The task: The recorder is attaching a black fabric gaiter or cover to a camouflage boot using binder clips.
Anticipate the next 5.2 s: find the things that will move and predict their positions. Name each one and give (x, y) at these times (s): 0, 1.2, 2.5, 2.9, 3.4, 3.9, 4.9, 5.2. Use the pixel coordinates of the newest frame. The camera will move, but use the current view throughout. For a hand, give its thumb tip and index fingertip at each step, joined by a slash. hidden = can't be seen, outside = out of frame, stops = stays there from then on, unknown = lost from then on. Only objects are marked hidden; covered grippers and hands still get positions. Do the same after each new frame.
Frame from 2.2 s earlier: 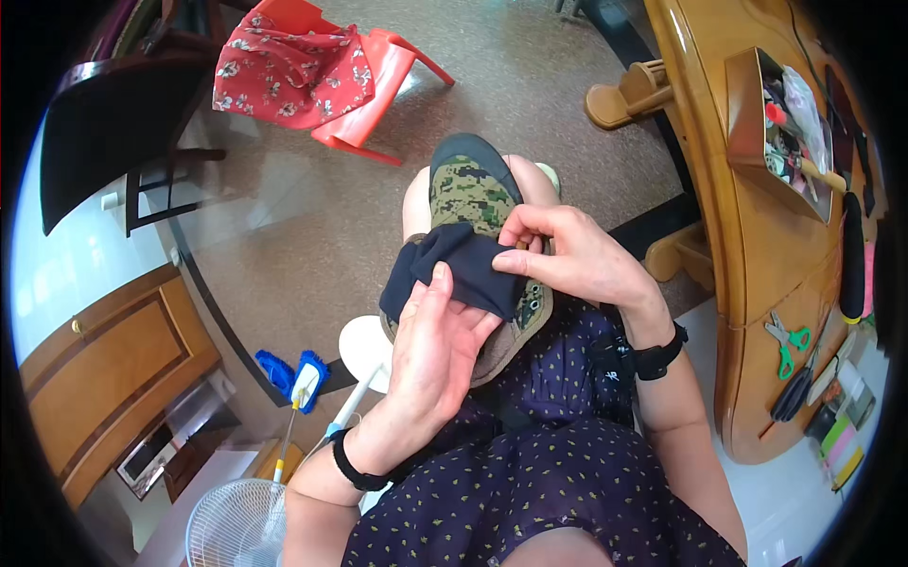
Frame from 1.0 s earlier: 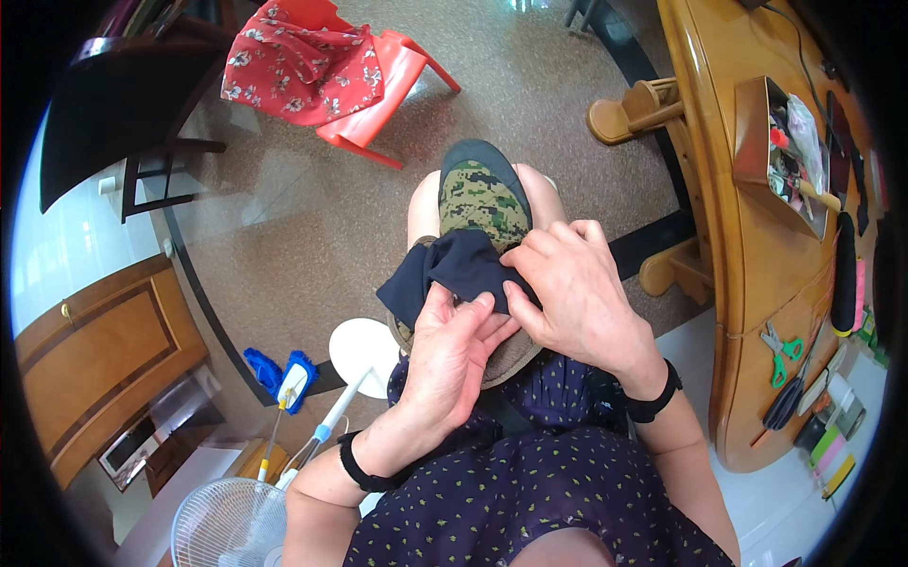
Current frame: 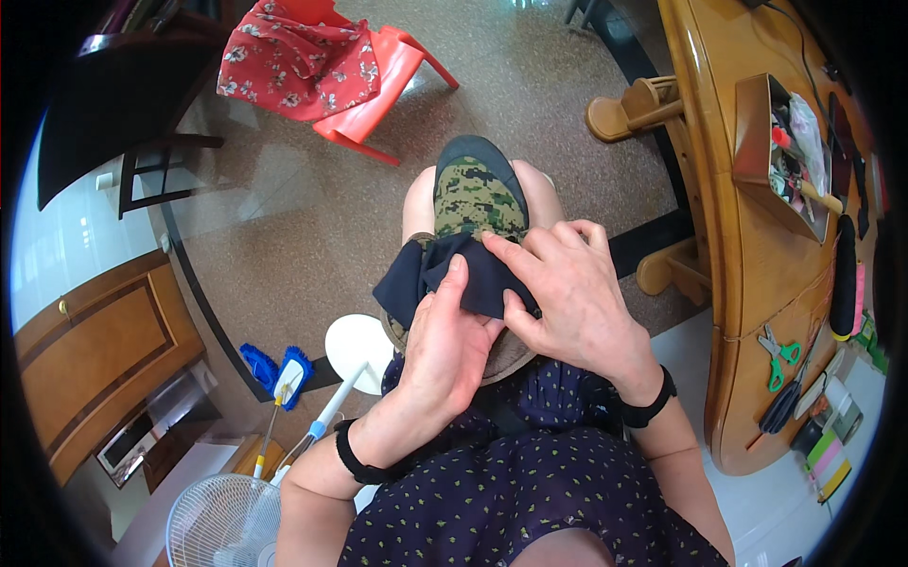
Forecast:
camouflage boot: (474, 241) (478, 247) (473, 259) (476, 255) (468, 256) (462, 259) (464, 259) (470, 258)
black fabric piece: (454, 275) (463, 277) (468, 269) (482, 271) (456, 271) (451, 269) (450, 274) (461, 265)
left hand: (456, 258)/(481, 242) (441, 251)/(479, 237) (460, 325)/(436, 288) (446, 310)/(445, 298) (436, 307)/(432, 292) (470, 322)/(444, 298) (460, 332)/(434, 295) (452, 324)/(399, 256)
right hand: (513, 291)/(498, 240) (550, 273)/(534, 232) (548, 267)/(525, 254) (558, 281)/(539, 279) (498, 293)/(484, 277) (496, 291)/(486, 279) (497, 294)/(489, 287) (518, 295)/(508, 231)

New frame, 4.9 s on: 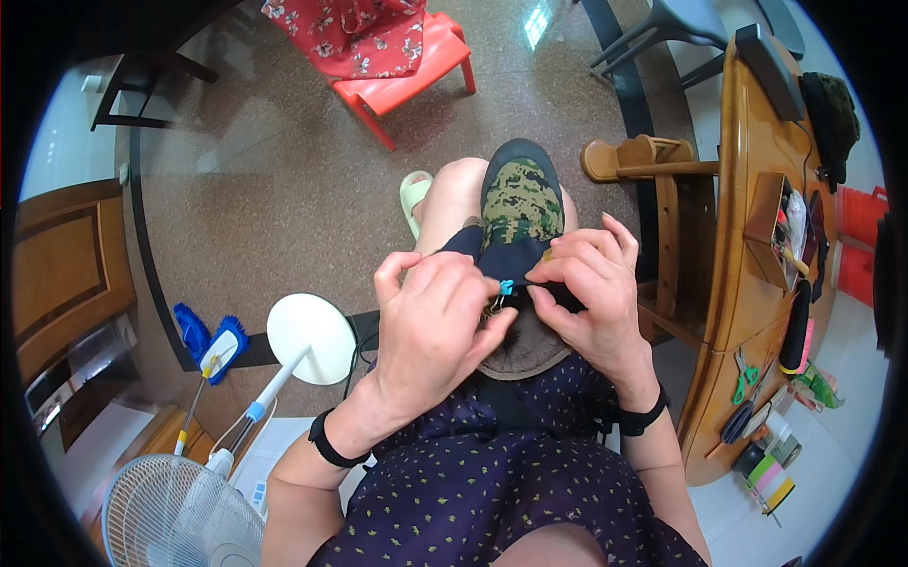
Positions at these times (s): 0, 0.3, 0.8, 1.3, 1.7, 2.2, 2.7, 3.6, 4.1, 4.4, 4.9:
camouflage boot: (519, 249) (522, 250) (545, 275) (524, 254) (531, 250) (522, 251) (534, 261) (538, 264) (540, 263) (531, 256) (527, 251)
black fabric piece: (502, 261) (511, 255) (530, 256) (502, 229) (511, 232) (504, 239) (518, 254) (520, 254) (522, 247) (510, 270) (507, 260)
left hand: (495, 320)/(492, 278) (477, 313)/(457, 231) (469, 279)/(508, 189) (475, 304)/(479, 285) (484, 283)/(479, 263) (502, 271)/(480, 252) (504, 300)/(502, 282) (518, 320)/(506, 284) (518, 289)/(509, 282) (500, 281)/(495, 284) (490, 257)/(488, 266)
right hand: (537, 289)/(540, 280) (553, 294)/(570, 234) (572, 352)/(587, 303) (510, 330)/(532, 298) (499, 351)/(510, 335) (501, 355)/(510, 339) (506, 355)/(519, 341) (537, 321)/(546, 307) (533, 327)/(529, 304) (548, 307)/(552, 289) (730, 405)/(728, 408)

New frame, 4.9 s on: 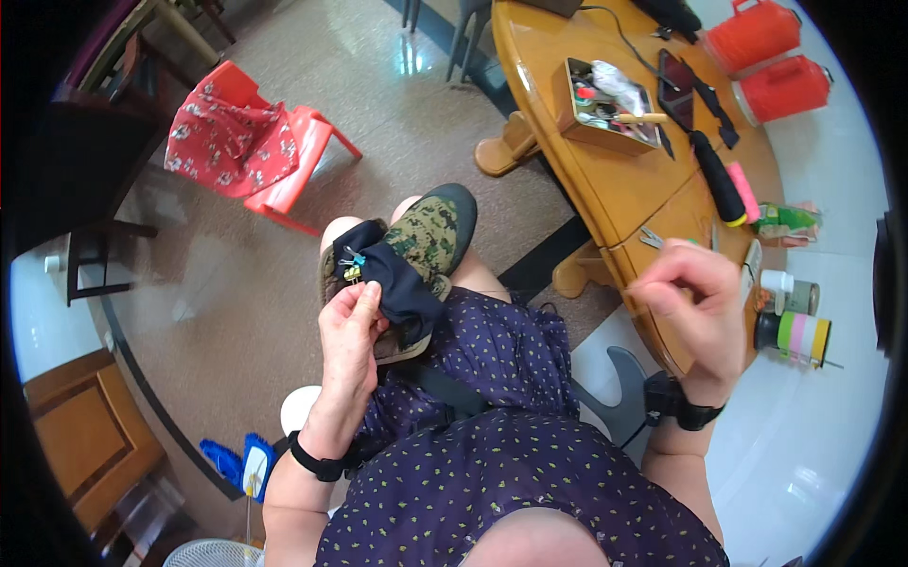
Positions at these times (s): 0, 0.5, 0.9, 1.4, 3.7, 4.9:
sewing needle with thread: (624, 292) (763, 245) (458, 266) (413, 300) (405, 290) (415, 293)
left hand: (373, 279)/(378, 286) (394, 280)/(396, 285) (411, 300)/(401, 283) (412, 308)/(397, 283) (412, 310)/(401, 285) (425, 305)/(412, 282)
right hand: (638, 284)/(640, 288) (797, 254)/(786, 248) (473, 268)/(469, 260) (435, 309)/(425, 298) (435, 297)/(420, 286) (441, 292)/(433, 286)

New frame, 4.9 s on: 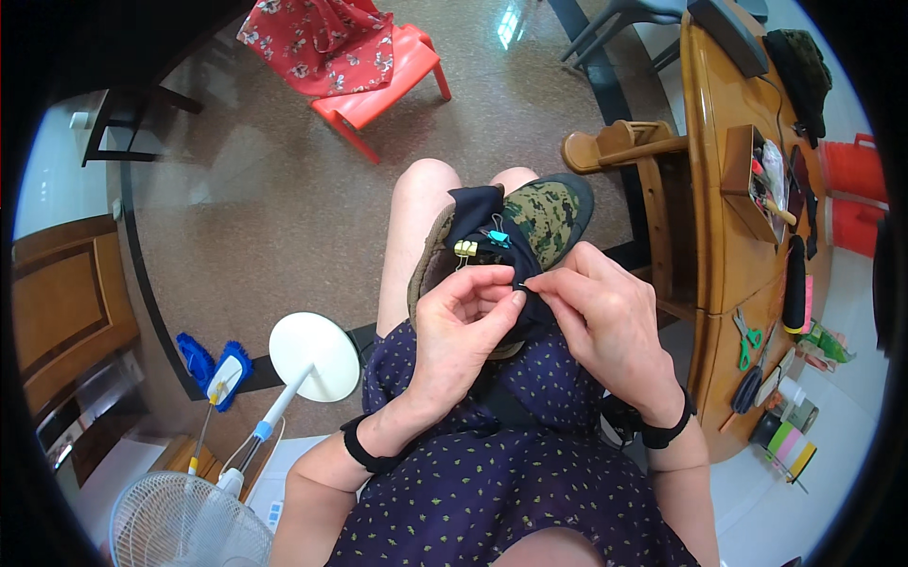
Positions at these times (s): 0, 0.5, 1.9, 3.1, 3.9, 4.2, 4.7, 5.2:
camouflage boot: (506, 248) (505, 246) (488, 271) (487, 263) stops
black fabric piece: (504, 238) (510, 237) (478, 265) (502, 248) (501, 256) (503, 255) (501, 266) (477, 262)
sewing needle with thread: (521, 285) (527, 285) hidden hidden hidden hidden (505, 254) (490, 285)
left hand: (521, 300)/(513, 267) (529, 301)/(520, 270) (452, 329)/(404, 275) (481, 259)/(474, 255) (489, 262)/(483, 258) (491, 266)/(484, 258) (483, 286)/(488, 268) (481, 319)/(492, 299)
right hand: (549, 295)/(545, 285) (552, 292)/(550, 282) (542, 270)/(540, 229) (504, 254)/(505, 243) (517, 260)/(515, 254) (515, 260)/(516, 255) (527, 271)/(524, 265) (496, 286)/(498, 282)

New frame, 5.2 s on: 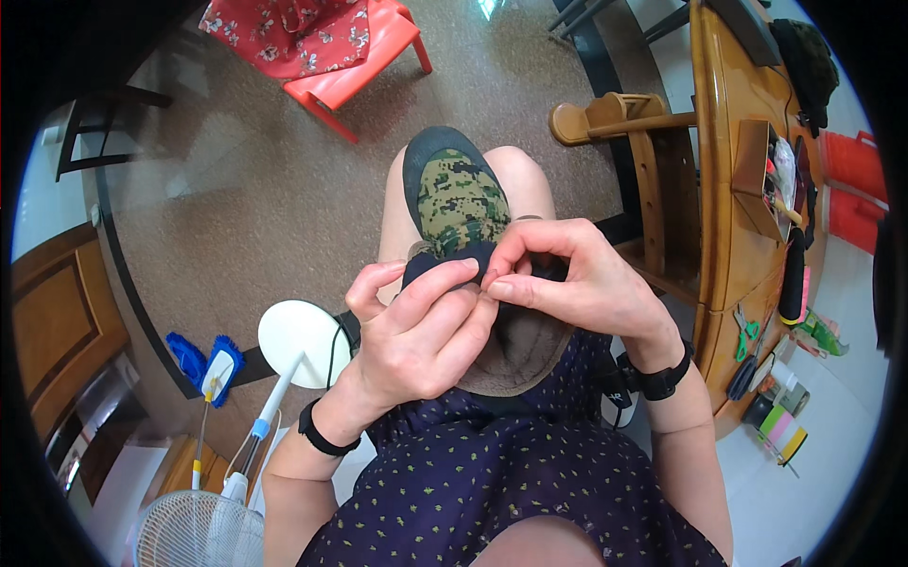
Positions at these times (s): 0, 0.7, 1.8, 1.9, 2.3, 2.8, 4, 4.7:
black fabric piece: (468, 259) (472, 261) (491, 268) (490, 268) (498, 252) (508, 251) stops
sewing needle with thread: (484, 288) (493, 274) (502, 271) (503, 271) (501, 265) hidden (508, 312) (497, 283)
left hand: (474, 320)/(486, 301) (468, 318)/(480, 307) (476, 294)/(473, 283) (479, 294)/(475, 282) (481, 272)/(471, 268) (483, 275)/(475, 271) (484, 293)/(480, 285) (480, 286)/(474, 272)
right hand: (491, 291)/(492, 283) (497, 275)/(506, 271) (503, 249)/(509, 256) (503, 250)/(509, 257) (529, 258)/(534, 248) (572, 295)/(585, 296) (514, 322)/(526, 320) (509, 301)/(510, 289)

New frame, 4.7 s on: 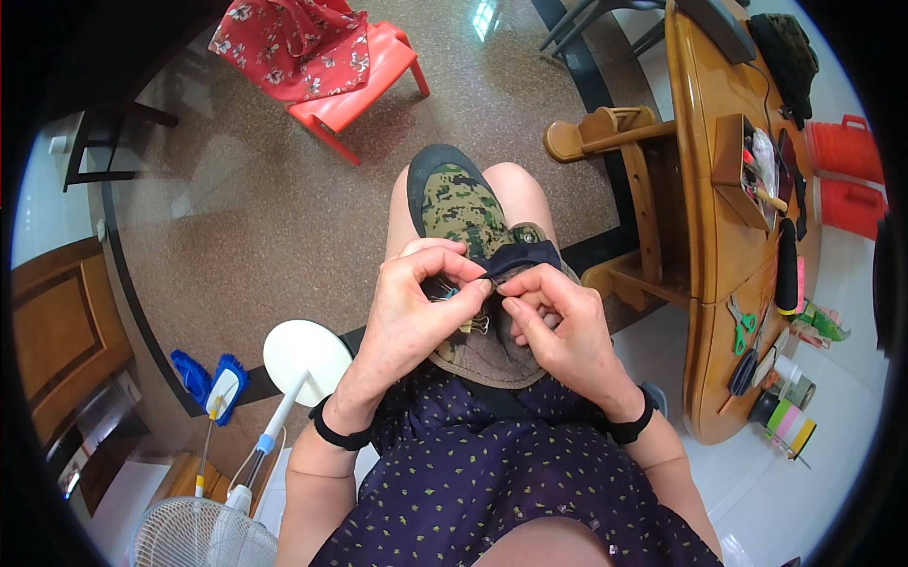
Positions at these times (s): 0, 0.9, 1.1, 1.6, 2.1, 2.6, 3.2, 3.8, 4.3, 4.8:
black fabric piece: (504, 261) (494, 273) (494, 273) (493, 275) (498, 275) (499, 272) (481, 265) (495, 269) (484, 272) (486, 276)
sewing needle with thread: (497, 288) (510, 311) (510, 312) (511, 314) hidden hidden (497, 282) (512, 295) (527, 307) (515, 306)
left hand: (480, 291)/(474, 278) (488, 317)/(487, 311) (487, 317)/(488, 311) (488, 322)/(488, 302) (492, 329)/(496, 313) (494, 317)/(497, 304) (487, 306)/(497, 297) (479, 305)/(487, 298) (480, 319)/(488, 310) (478, 324)/(488, 316)
right hand: (509, 304)/(508, 293) (514, 313)/(514, 308) (514, 313)/(515, 309) (516, 312)/(513, 310) (513, 317)/(516, 314) (511, 309)/(515, 309) (506, 284)/(512, 275) (807, 177)/(804, 147) (538, 296)/(540, 294) (551, 295)/(540, 290)

